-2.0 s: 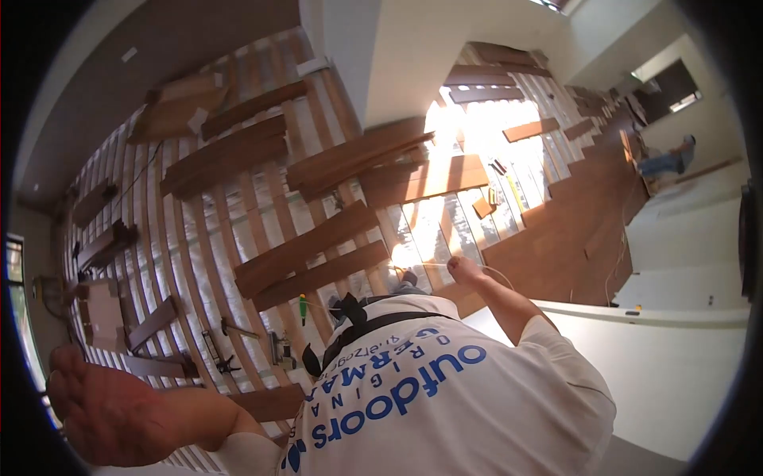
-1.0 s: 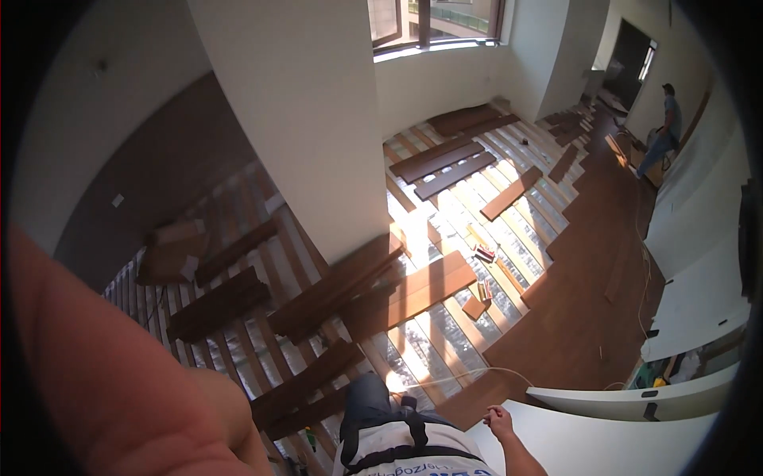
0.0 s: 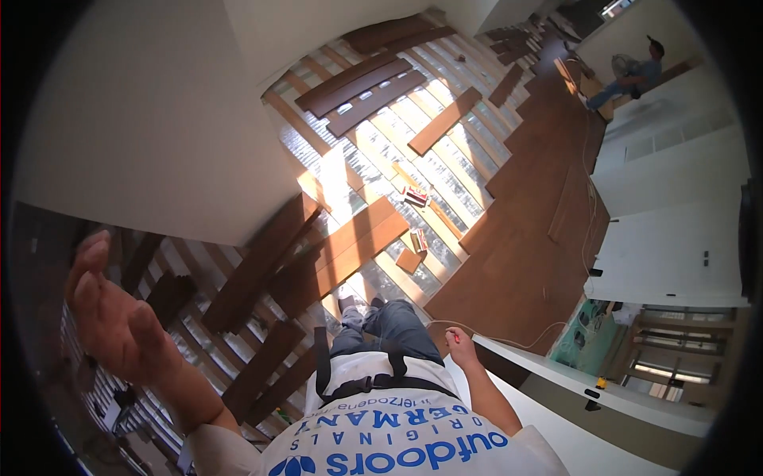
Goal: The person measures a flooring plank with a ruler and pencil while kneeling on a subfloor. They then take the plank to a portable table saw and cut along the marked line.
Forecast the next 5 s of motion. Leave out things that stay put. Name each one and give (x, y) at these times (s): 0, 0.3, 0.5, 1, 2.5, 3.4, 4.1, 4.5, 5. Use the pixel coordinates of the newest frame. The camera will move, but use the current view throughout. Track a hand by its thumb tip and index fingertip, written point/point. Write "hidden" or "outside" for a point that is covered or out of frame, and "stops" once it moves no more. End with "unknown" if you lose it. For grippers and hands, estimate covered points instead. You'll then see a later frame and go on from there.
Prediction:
left hand: (130, 316)/(88, 271) (279, 325)/(268, 308) (306, 368)/(297, 359) (303, 343)/(298, 340) (248, 279)/(246, 275) (354, 210)/(349, 214) (401, 254)/(383, 248) (413, 309)/(403, 294) (419, 383)/(419, 372)
right hand: (449, 333)/(447, 331) (459, 318)/(455, 318) (457, 284)/(455, 282) (420, 213)/(420, 208) (403, 340)/(405, 336) (349, 382)/(351, 382) (309, 381)/(310, 383) (306, 409)/(305, 409) (282, 408)/(282, 407)

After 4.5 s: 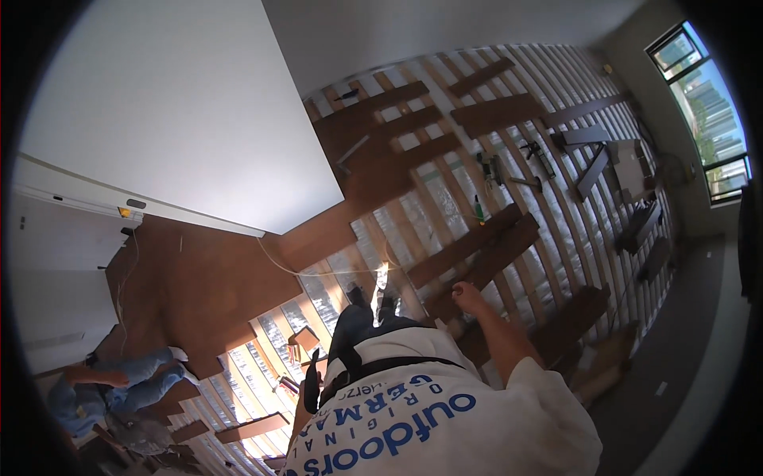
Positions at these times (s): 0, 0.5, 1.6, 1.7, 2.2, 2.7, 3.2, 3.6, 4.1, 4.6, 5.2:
red pencil: hidden hidden (472, 143) (476, 133) (477, 112) (485, 108) (483, 102) (490, 133) (483, 138) (495, 139) hidden
left hand: (315, 363)/(322, 375) (326, 278)/(323, 291) (397, 117)/(394, 122) (395, 103)/(389, 110) (399, 101)/(388, 106) (390, 133)/(387, 141) (388, 117)/(386, 124) (386, 92)/(377, 91) (403, 101)/(398, 96) (405, 97)/(400, 98) (394, 106)/(393, 104)
right hand: (452, 292)/(454, 287) (475, 286)/(475, 283) (468, 152)/(466, 153) (471, 141)/(470, 143) (472, 112)/(469, 114) (483, 107)/(478, 110) (477, 98)/(473, 102) (478, 129)/(480, 131) (476, 137)/(480, 132) (487, 130)/(493, 136) (495, 139)/(494, 142)

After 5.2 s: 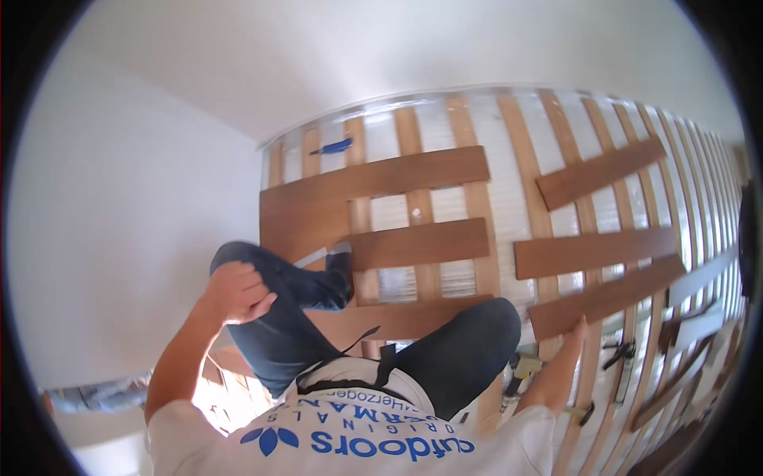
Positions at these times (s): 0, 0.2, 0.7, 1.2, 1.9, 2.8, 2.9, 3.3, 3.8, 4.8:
red pencil: hidden hidden hidden hidden (375, 127) (375, 127) (375, 128) (369, 129) (344, 136) (402, 163)
blue utility knife: (334, 148) (334, 148) (324, 158) (296, 179) (269, 253) stops
long brown flooring plank: (608, 297) (613, 322) (618, 369) (506, 197) (357, 162) (363, 172) (364, 173) (361, 173) (350, 179) (349, 175)
left hand: (262, 300)/(247, 306) (240, 240)/(240, 251) (332, 158)/(332, 153) (310, 175)/(309, 168) (298, 199)/(287, 191) (294, 201)/(280, 194) stops
right hand: (570, 306)/(567, 306) (598, 350)/(591, 351) (558, 344)/(558, 347) (525, 271)/(532, 281) (370, 139)/(382, 139) (372, 142)/(379, 139) (372, 143)/(379, 140) (367, 144)/(370, 142) (337, 159)/(341, 148) (393, 185)/(394, 170)

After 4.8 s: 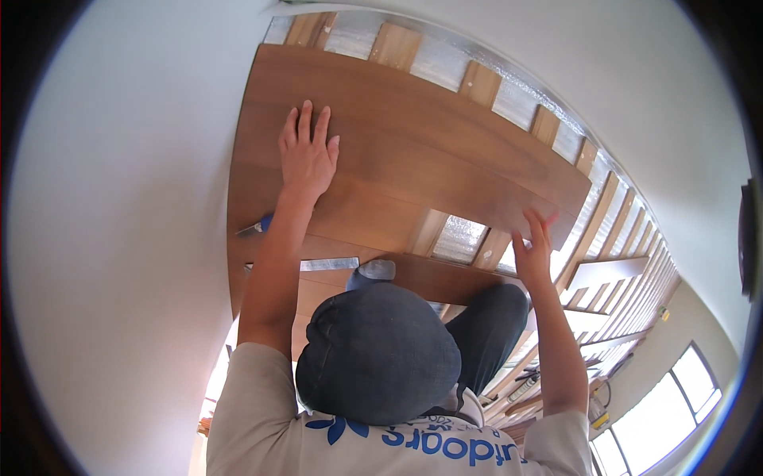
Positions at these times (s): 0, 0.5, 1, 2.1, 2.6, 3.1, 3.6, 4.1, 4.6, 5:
red pencil: (547, 223) (546, 303) (532, 309) (538, 295) (537, 296) (537, 296) (539, 293) (538, 298) (538, 290) (493, 151)
metal try square: (310, 265) (310, 265) (302, 262) (435, 135) (434, 141) (435, 143) (437, 141) (449, 138) (440, 134) (439, 135)
left hand: (336, 137)/(329, 110) (265, 248)/(248, 238) (260, 283)/(252, 281) (431, 81)/(432, 64) (432, 83)/(435, 69) (434, 84)/(435, 79) (435, 82)/(435, 78) (438, 87)/(443, 88) (430, 84)/(437, 83) (434, 92)/(437, 82)
right hand: (517, 232)/(528, 212) (519, 305)/(526, 294) (516, 307)/(523, 295) (517, 306)/(521, 292) (517, 306)/(521, 292) (517, 306)/(520, 292) (518, 304)/(522, 290) (516, 307)/(523, 293) (515, 297)/(531, 275) (490, 155)/(490, 142)

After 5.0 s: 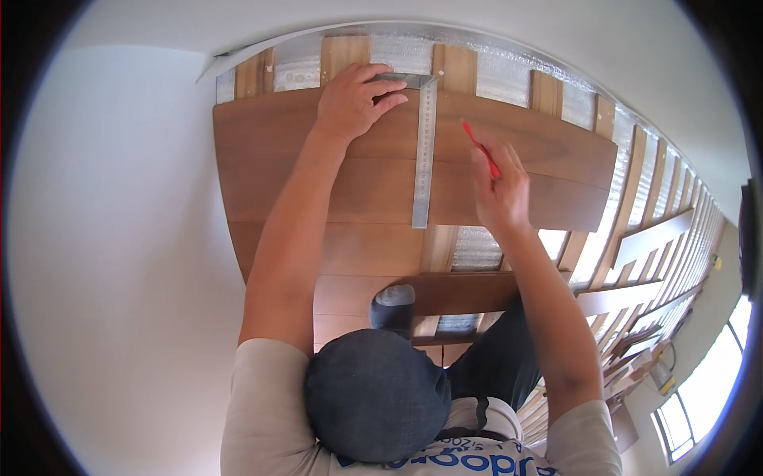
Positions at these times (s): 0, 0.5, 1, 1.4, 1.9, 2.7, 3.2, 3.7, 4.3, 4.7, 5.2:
red pencil: (480, 149) (450, 121) (443, 123) (438, 167) (437, 178) (441, 105) (466, 194) (582, 290) (573, 277) (548, 205) (476, 83)
blue utility knife: (291, 260) (291, 260) (291, 260) (291, 260) (291, 260) (291, 260) (291, 260) (291, 260) (291, 260) (298, 252) (301, 280)
metal try square: (426, 139) (426, 136) (428, 137) (429, 140) (429, 141) (429, 141) (422, 144) (361, 178) (312, 308) (292, 329) (292, 329)
left hand: (400, 96)/(401, 83) (402, 97)/(401, 85) (402, 98)/(400, 85) (403, 97)/(401, 84) (403, 97)/(401, 84) (403, 96)/(402, 84) (402, 93)/(401, 84) (294, 175)/(278, 157) (302, 331)/(287, 326) (298, 284)/(279, 270) (299, 291)/(290, 270)
right hand: (478, 155)/(474, 139) (447, 131)/(450, 107) (441, 136)/(445, 116) (438, 186)/(441, 165) (438, 202)/(442, 181) (443, 126)/(446, 115) (467, 205)/(467, 187) (566, 303)/(568, 293) (560, 293)/(565, 276) (554, 283)/(546, 273) (478, 144)/(472, 95)

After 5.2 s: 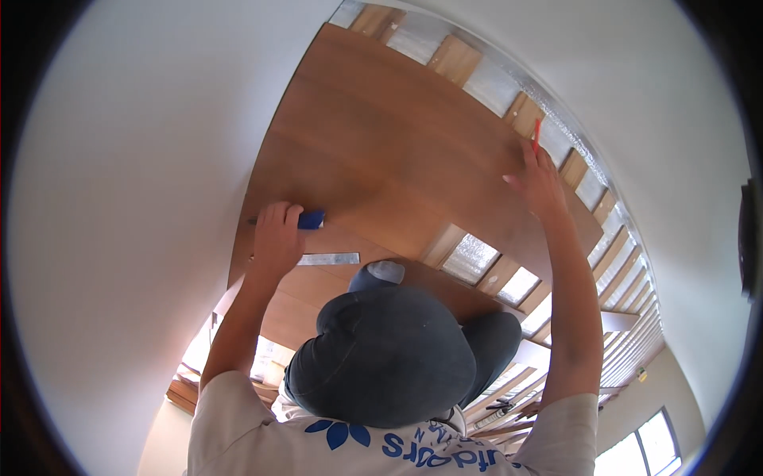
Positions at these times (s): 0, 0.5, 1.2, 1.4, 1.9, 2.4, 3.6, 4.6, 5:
red pencil: (536, 136) (543, 122) (509, 183) (510, 172) (544, 178) (564, 147) (537, 319) (537, 321) (518, 409)
long brown flooring plank: (483, 137) (478, 123) (469, 103) (469, 103) (469, 103) (469, 103) (518, 132) (508, 183) (539, 189)
long brown flooring plank: (451, 184) (451, 184) (443, 177) (436, 177) (433, 143) (459, 122) (504, 154) (511, 197) (539, 209)
short brown flooring plank: (346, 214) (346, 214) (346, 214) (346, 214) (346, 214) (346, 214) (440, 169) (476, 178) (513, 205)
left hand: (300, 227)/(304, 203) (388, 213)/(388, 176) (390, 216)/(387, 177) (394, 214)/(391, 178) (384, 205)/(375, 170) (374, 190)/(366, 166) (493, 172)/(474, 139) (486, 196)/(526, 166) (494, 204)/(520, 179)
right hand: (513, 179)/(528, 143) (515, 174)/(530, 134) (475, 232)/(496, 180) (477, 228)/(501, 179) (517, 197)/(525, 189) (543, 165)/(551, 157) (512, 330)/(524, 320) (513, 326)/(528, 318) (494, 406)/(511, 405)

